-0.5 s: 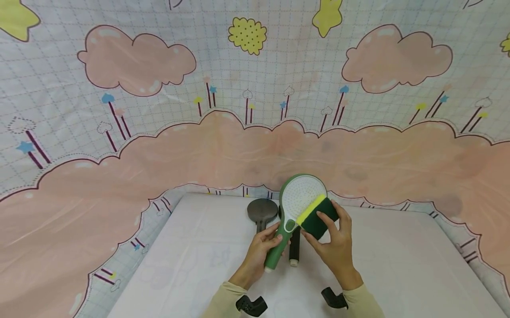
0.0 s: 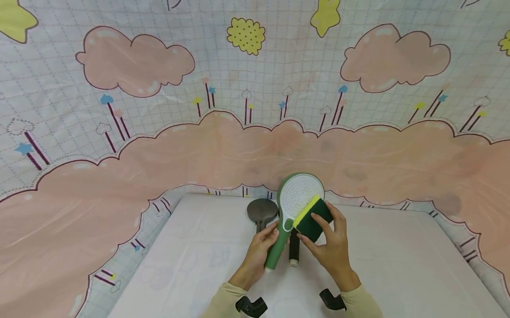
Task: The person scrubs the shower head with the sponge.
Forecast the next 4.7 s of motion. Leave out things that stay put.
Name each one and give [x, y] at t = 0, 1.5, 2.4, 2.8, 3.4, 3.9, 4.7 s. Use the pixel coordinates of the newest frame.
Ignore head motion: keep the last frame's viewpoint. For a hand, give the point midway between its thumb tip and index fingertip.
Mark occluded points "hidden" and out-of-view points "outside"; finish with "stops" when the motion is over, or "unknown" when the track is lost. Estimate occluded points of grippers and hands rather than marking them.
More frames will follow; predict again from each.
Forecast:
green shower head: [289, 218] [279, 209] [275, 208] [281, 209] [279, 209] [281, 208] [284, 217]
green and yellow sponge: [313, 217] [281, 240] [282, 240] [285, 237] [284, 239] [286, 236] [308, 222]
left hand: [275, 224] [265, 218] [268, 220] [269, 221] [267, 220] [269, 223] [273, 230]
right hand: [300, 225] [270, 250] [270, 250] [274, 247] [273, 249] [275, 246] [297, 231]

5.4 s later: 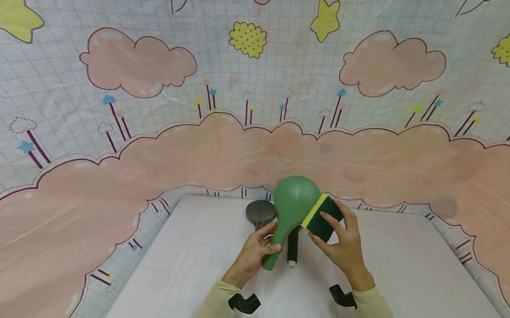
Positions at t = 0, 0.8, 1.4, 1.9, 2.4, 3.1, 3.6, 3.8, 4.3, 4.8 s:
green shower head: [287, 217] [289, 217] [297, 223] [298, 228] [301, 233] [296, 240] [290, 226] [291, 225] [286, 219] [279, 211]
green and yellow sponge: [322, 217] [313, 219] [331, 212] [330, 216] [338, 215] [311, 221] [310, 222] [312, 221] [300, 226] [287, 236]
left hand: [276, 234] [277, 235] [281, 241] [281, 245] [283, 248] [285, 248] [280, 241] [281, 239] [277, 233] [268, 224]
right hand: [310, 225] [301, 227] [321, 218] [320, 221] [326, 219] [300, 228] [299, 229] [300, 227] [288, 234] [276, 244]

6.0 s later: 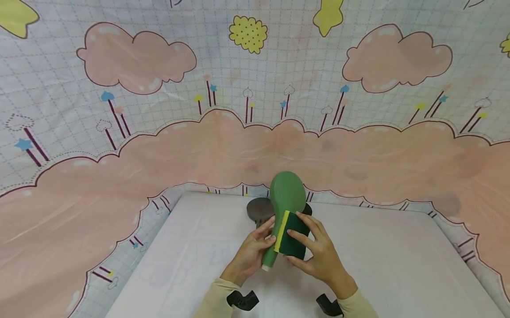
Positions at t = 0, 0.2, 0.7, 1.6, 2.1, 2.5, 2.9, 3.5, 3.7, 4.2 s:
green and yellow sponge: [292, 234] [297, 231] [286, 238] [289, 236] [287, 239] [284, 241] [284, 242] [288, 240] [289, 237] [295, 231]
right hand: [281, 244] [285, 241] [275, 248] [277, 247] [275, 249] [273, 251] [272, 252] [275, 250] [277, 248] [284, 241]

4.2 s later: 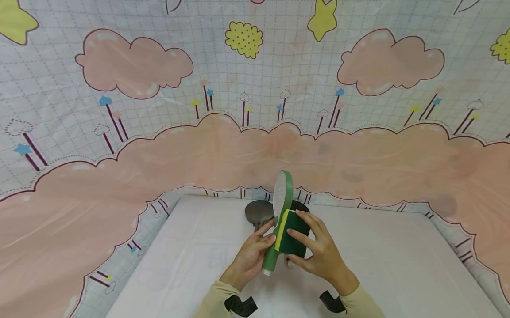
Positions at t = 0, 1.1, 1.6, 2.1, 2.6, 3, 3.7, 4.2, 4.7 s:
green shower head: [281, 215] [285, 226] [285, 225] [291, 225] [298, 223] [309, 220] [330, 226] [334, 229] [334, 230]
green and yellow sponge: [292, 233] [303, 225] [306, 223] [316, 222] [337, 223] [358, 227] [380, 240] [382, 244] [382, 245]
left hand: [270, 228] [283, 244] [282, 244] [283, 242] [289, 238] [302, 233] [327, 237] [333, 237] [333, 236]
right hand: [281, 243] [293, 235] [296, 233] [306, 230] [325, 230] [346, 234] [367, 245] [370, 248] [370, 250]

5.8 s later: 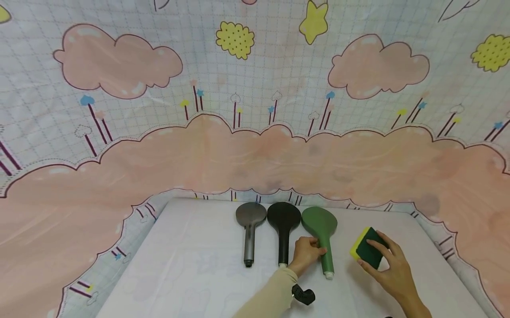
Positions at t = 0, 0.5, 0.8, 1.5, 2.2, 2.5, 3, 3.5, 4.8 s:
green shower head: [323, 234] [335, 246] stops
black shower head: [284, 228] [284, 228] [284, 228] [286, 231] [286, 233] [286, 233] [288, 225] [284, 218] [291, 215]
green and yellow sponge: [369, 248] [366, 245] [358, 240] [352, 240] [348, 240] [343, 238] [335, 231] [326, 226] [309, 224]
left hand: [317, 244] [302, 239] [282, 237] [277, 238] [282, 241] [280, 240] [278, 236] [273, 228] [273, 235]
right hand: [358, 252] [354, 250] [347, 246] [341, 246] [337, 245] [332, 243] [326, 237] [315, 232] [299, 230]

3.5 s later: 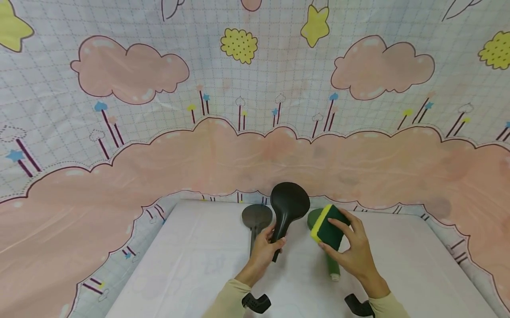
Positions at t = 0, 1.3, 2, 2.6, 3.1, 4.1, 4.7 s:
black shower head: [284, 216] [289, 214] [289, 216] [288, 218] [292, 220] [294, 223] [295, 225]
green and yellow sponge: [331, 227] [313, 225] [322, 222] [311, 230] [326, 223] [316, 227] [321, 226]
left hand: [278, 229] [278, 236] [276, 238] [278, 238] [280, 242] stops
right hand: [320, 233] [303, 230] [310, 225] [299, 235] [315, 225] [306, 232] [310, 230]

